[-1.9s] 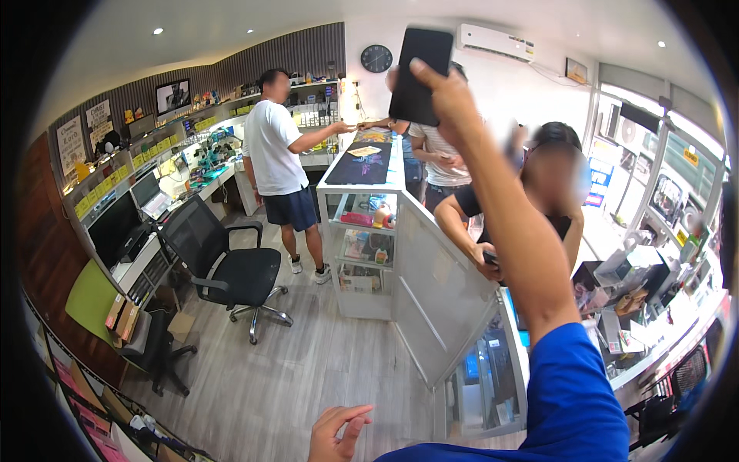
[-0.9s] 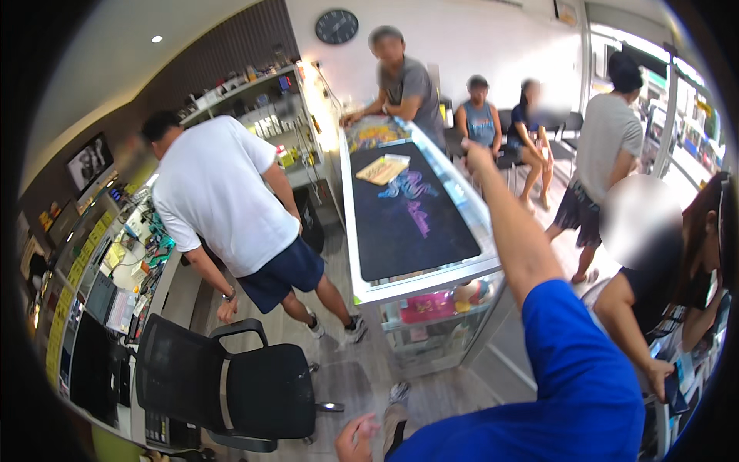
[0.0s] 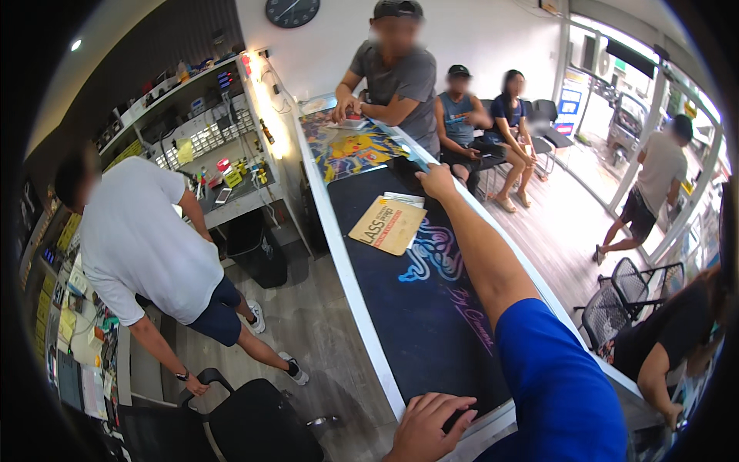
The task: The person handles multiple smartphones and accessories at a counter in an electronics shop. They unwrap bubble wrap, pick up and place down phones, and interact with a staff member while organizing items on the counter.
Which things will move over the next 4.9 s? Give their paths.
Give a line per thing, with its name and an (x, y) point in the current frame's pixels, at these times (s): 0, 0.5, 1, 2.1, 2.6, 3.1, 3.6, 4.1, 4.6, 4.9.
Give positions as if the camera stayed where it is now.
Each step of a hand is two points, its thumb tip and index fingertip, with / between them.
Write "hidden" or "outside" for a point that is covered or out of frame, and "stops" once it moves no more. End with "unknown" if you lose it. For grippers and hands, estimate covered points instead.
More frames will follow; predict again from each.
left hand: (474, 414)/(469, 403) (497, 447)/(505, 432) unknown
right hand: (415, 175)/(425, 171) outside unknown

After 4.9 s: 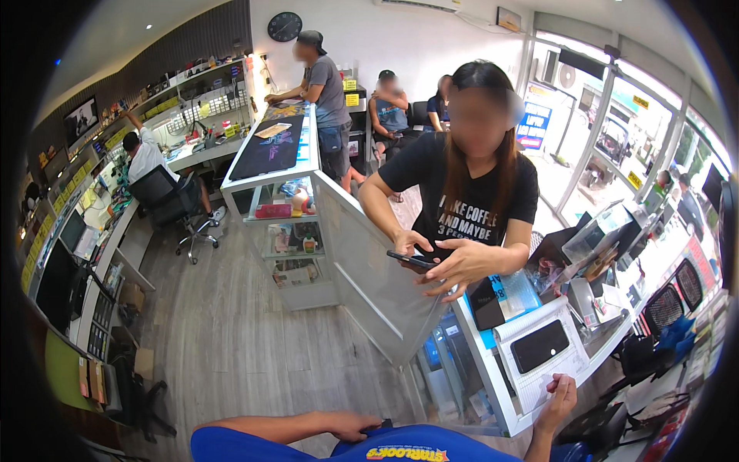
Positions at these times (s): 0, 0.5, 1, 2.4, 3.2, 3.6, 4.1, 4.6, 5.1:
left hand: (368, 442)/(378, 431) (366, 449)/(376, 436) (373, 440)/(386, 427) (349, 425)/(344, 423) (299, 234)/(263, 205) (342, 272)/(327, 249) (387, 429)/(390, 427) (405, 430)/(406, 427) (475, 455)/(472, 453)

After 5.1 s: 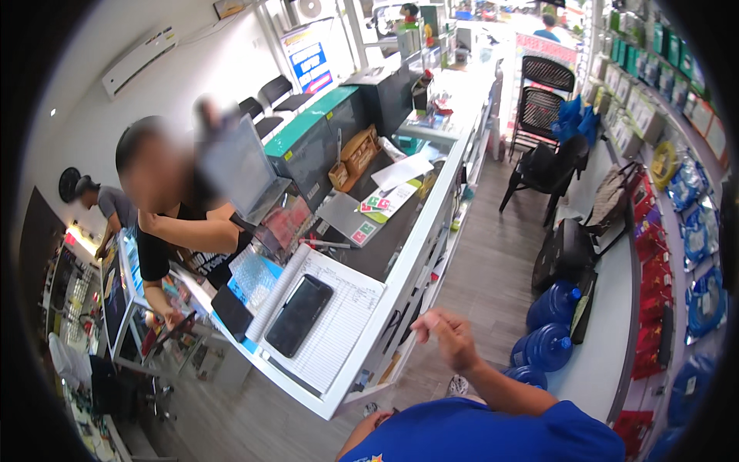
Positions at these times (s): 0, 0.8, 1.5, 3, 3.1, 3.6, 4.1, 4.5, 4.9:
pink and green wipe packets: (376, 204) (376, 204) (371, 221) (417, 185) (415, 186) (414, 186) (403, 190) (394, 195) (383, 200)
clear plastic case: (348, 218) (348, 218) (348, 218) (348, 218) (348, 218) (348, 223) (371, 195) (369, 214) (345, 214)
green and white packaging card: (390, 200) (390, 200) (391, 204) (387, 205) (384, 206) (405, 183) stops
left hand: (390, 417)/(393, 413) (420, 222)/(413, 215) (378, 231)/(365, 217) (402, 208)/(380, 197) (370, 220)/(349, 219) (362, 215)/(325, 222) (369, 188)/(359, 204) (358, 212)/(359, 208) (334, 217)/(328, 226)
right hand: (429, 317)/(413, 328) (433, 193)/(424, 177) (418, 199)/(402, 187) (401, 173)/(395, 181) (395, 180)/(391, 189) (409, 192)/(400, 187) (387, 189)/(367, 197) (365, 201)/(349, 215) (379, 209)/(365, 206)

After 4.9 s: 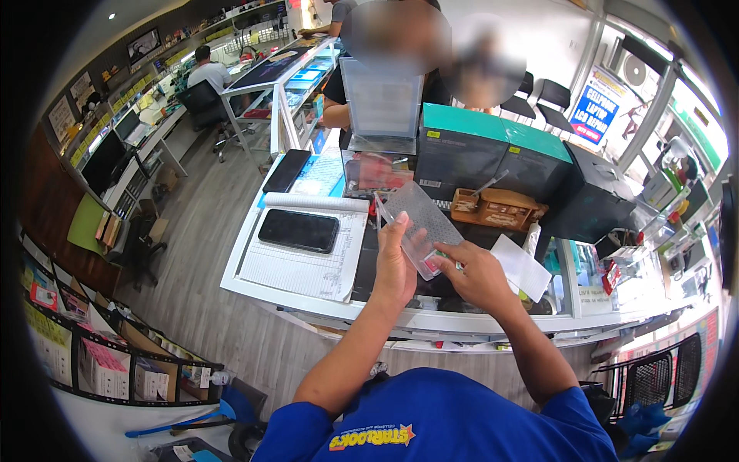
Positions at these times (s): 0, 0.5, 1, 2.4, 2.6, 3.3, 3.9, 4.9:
slim black smartphone: (286, 171) (286, 171) (286, 171) (267, 165) (263, 170) (280, 168) (288, 174) (287, 164)
pink and green wipe packets: (453, 263) (457, 264) (460, 272) (300, 183) (310, 190) (319, 182) (385, 234) (363, 229)
clear plastic case: (418, 229) (424, 232) (443, 255) stops
left hand: (399, 219)/(403, 217) (422, 230)/(411, 233) (386, 240)/(374, 223) (269, 178)/(258, 161) (265, 183)/(254, 166) (283, 188)/(270, 160) (294, 189)/(278, 161) (287, 198)/(290, 185)
right hand: (439, 264)/(439, 246) (442, 270)/(459, 260) (444, 276)/(455, 275) (289, 187)/(300, 180) (305, 195)/(317, 191) (311, 185)/(327, 180) (373, 230)/(375, 234) (335, 221)/(344, 200)

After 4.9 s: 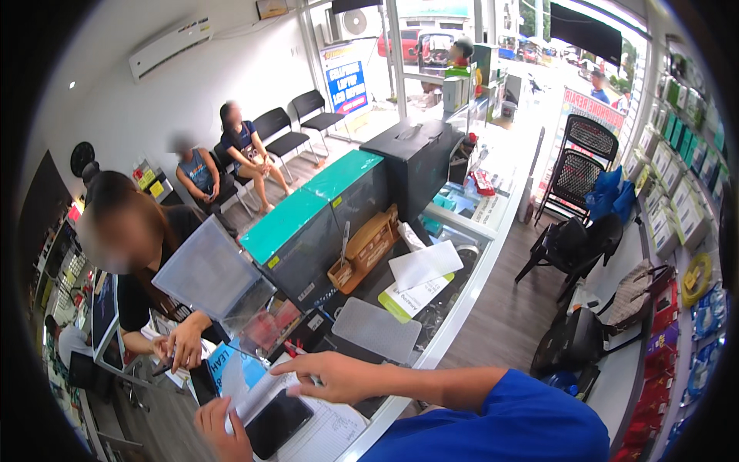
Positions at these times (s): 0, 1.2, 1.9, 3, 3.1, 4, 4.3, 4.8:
black phone with glossy rounded screen: (278, 423) (319, 371) stops
pink and green wipe packets: (314, 379) hidden (486, 270) (455, 317) hidden hidden hidden hidden
white paper sheet: (425, 264) (425, 264) (425, 264) (425, 264) (425, 264) (425, 264) (424, 250) (393, 287)
left hand: (240, 414)/(229, 403) (338, 390)/(293, 363) (359, 420)/(346, 401) (439, 310)/(411, 309) (429, 301)/(406, 298) (423, 341)/(414, 332) (378, 402)/(365, 392) (373, 369)/(363, 355)
right hand: (293, 398)/(276, 375) (357, 347)/(357, 352) (498, 250)/(472, 256) (462, 316)/(459, 314) (461, 315)/(458, 314) (454, 252)/(446, 227) (441, 249)/(432, 247) (400, 303)/(391, 281)

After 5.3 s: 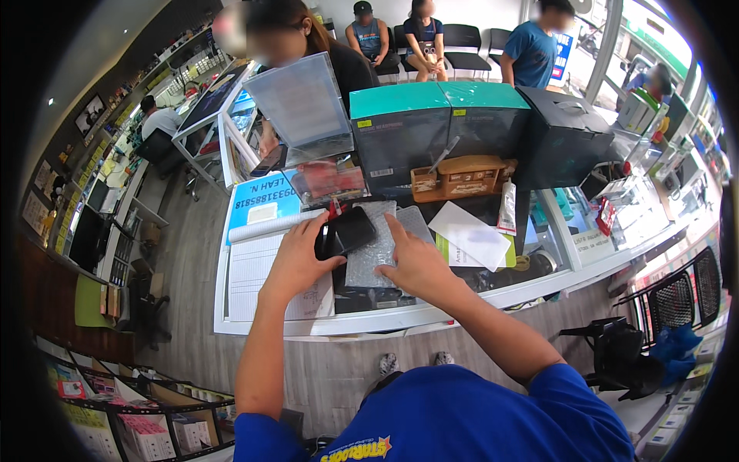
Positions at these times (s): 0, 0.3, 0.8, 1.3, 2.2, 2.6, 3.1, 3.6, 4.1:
black phone with glossy rounded screen: (341, 234) (306, 230) (343, 236) (378, 237) (376, 248) stops
bubble wrap sleeve: (371, 246) (367, 241) (401, 238) (431, 243) stops
left hand: (340, 260)/(324, 214) (321, 241)/(287, 211) (361, 256)/(320, 223) (392, 252)/(356, 223) (396, 277)/(392, 263) (401, 275)/(402, 259) (224, 396)/(226, 383) (296, 444)/(299, 440) (267, 403)/(271, 400)
right hand: (378, 271)/(391, 222) (375, 287)/(373, 252) (419, 278)/(420, 270) (470, 274)/(472, 261) (583, 316)/(571, 325) (507, 332)/(505, 336) (383, 349)/(384, 348) (392, 329)/(396, 323) (396, 349)/(399, 340)

